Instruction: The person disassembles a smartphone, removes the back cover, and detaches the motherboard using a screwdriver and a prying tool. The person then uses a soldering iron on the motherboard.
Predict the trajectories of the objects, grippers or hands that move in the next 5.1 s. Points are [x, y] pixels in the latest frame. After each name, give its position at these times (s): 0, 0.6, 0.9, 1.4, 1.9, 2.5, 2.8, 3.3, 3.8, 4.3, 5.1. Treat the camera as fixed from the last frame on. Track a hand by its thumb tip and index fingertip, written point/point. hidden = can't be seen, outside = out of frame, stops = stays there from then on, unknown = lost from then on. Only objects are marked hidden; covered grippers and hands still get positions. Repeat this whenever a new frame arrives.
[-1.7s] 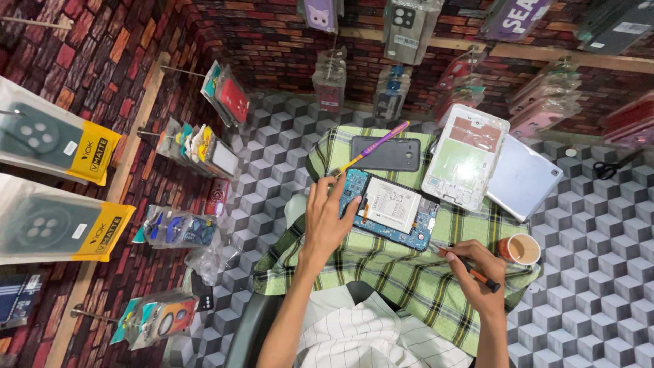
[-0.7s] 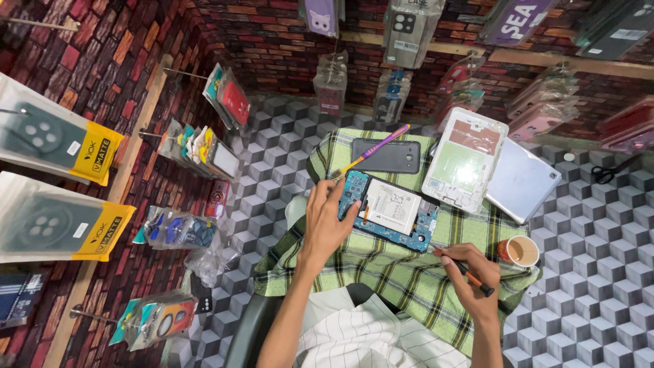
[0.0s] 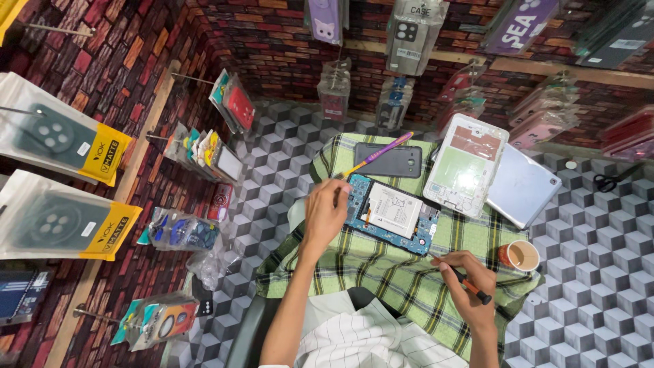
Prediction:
blue C-shaped motherboard: [384, 234] [385, 233] [390, 233] [394, 227] [400, 228] [407, 211] [396, 222] [389, 228] [384, 229] [384, 220] [369, 231]
orange and black screwdriver: [462, 279] [463, 284] [461, 277] [469, 253] [482, 256] [438, 281] [453, 284] [450, 260] [459, 257] [467, 262] [448, 253]
left hand: [348, 191]/[350, 188] [342, 196]/[342, 190] [362, 212]/[346, 186] [362, 213]/[346, 187] [358, 193]/[356, 173] [367, 199]/[369, 191] [364, 189]/[363, 171] [358, 182]/[357, 158] [355, 188]/[357, 167] [367, 193]/[361, 159] [383, 193]/[385, 185]
right hand: [442, 264]/[441, 263] [447, 264]/[447, 260] [444, 256]/[441, 250] [437, 237]/[458, 231] [449, 242]/[476, 238] [430, 264]/[430, 268] [429, 264]/[445, 265] [430, 241]/[446, 227] [443, 236]/[450, 223] [449, 238]/[456, 226] [424, 233]/[431, 227]

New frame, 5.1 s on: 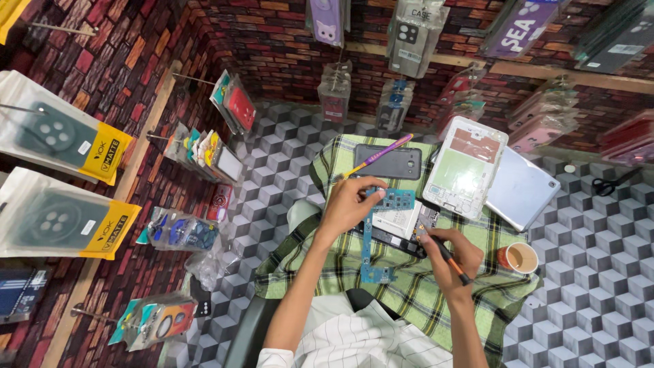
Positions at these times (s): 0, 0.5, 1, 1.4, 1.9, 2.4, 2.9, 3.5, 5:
orange and black screwdriver: [447, 256] [430, 239] [428, 230] [443, 241] [439, 238] [437, 237] [436, 243] [422, 239] [420, 242]
left hand: [383, 194]/[385, 187] [380, 200]/[381, 191] [386, 212]/[385, 194] [386, 213]/[385, 194] [385, 214]/[383, 195] [385, 213]/[382, 194] [386, 212]/[384, 193] [371, 199]/[380, 189] [378, 201]/[377, 195]
right hand: [423, 235]/[431, 229] [413, 223]/[414, 212] [417, 218]/[416, 216] [432, 222]/[430, 224] [427, 221]/[426, 224] [424, 220]/[424, 224] [424, 220]/[422, 220] [405, 222]/[405, 225] [401, 229]/[400, 228]

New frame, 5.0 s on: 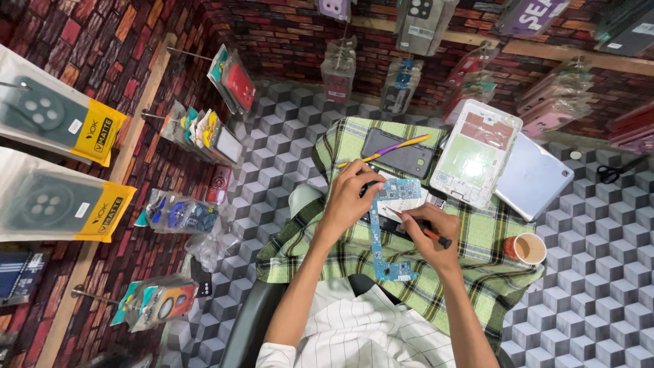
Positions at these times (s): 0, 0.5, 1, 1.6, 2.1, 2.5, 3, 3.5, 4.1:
orange and black screwdriver: [423, 228] [417, 227] [411, 229] [421, 228] [417, 228] [417, 229] [423, 224] [422, 218] [414, 215]
left hand: [381, 186]/[381, 180] [382, 187]/[382, 179] [381, 187]/[384, 179] [382, 188]/[385, 178] [382, 188]/[386, 178] [380, 187]/[384, 179] [383, 188]/[384, 171] [385, 190]/[387, 176] [383, 190]/[384, 159]
right hand: [404, 215]/[403, 214] [400, 212]/[399, 210] [394, 217]/[392, 209] [404, 210]/[401, 205] [401, 213]/[399, 204] [402, 210]/[399, 207] [409, 204]/[404, 202] [405, 200]/[401, 195] [399, 199]/[398, 191]

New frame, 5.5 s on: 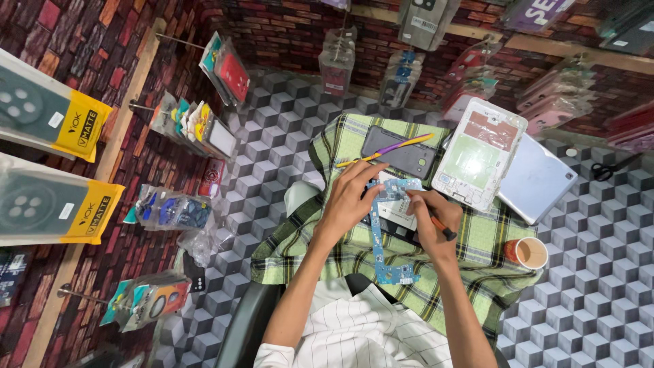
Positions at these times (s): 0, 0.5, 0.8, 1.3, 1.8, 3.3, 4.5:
left hand: [382, 188]/[385, 165] [381, 189]/[386, 179] stops

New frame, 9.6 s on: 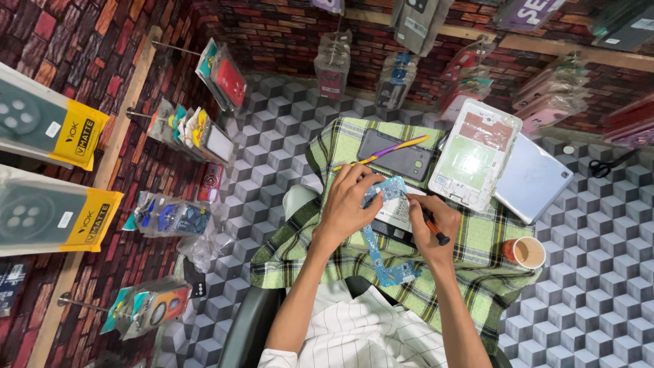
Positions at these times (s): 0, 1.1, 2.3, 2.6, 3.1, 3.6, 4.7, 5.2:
blue C-shaped motherboard: [369, 234] [367, 236] [363, 232] [363, 228] [372, 234] [419, 237] [432, 247] [428, 235]
orange and black screwdriver: [429, 220] [419, 224] [427, 217] [431, 201] [446, 205] [450, 244] [457, 167] [455, 164]
left hand: [384, 195]/[381, 180] [387, 198]/[383, 178] [384, 197]/[378, 177] [384, 195]/[378, 175] [342, 174]/[377, 187] [317, 172]/[365, 161] [394, 214]/[383, 208] [377, 205]/[373, 204]
right hand: [414, 199]/[410, 194] [404, 208]/[401, 200] [396, 202]/[413, 202] [401, 189]/[412, 187] [413, 192]/[426, 192] [423, 239]/[434, 235] [466, 175]/[471, 178] [472, 169]/[469, 170]

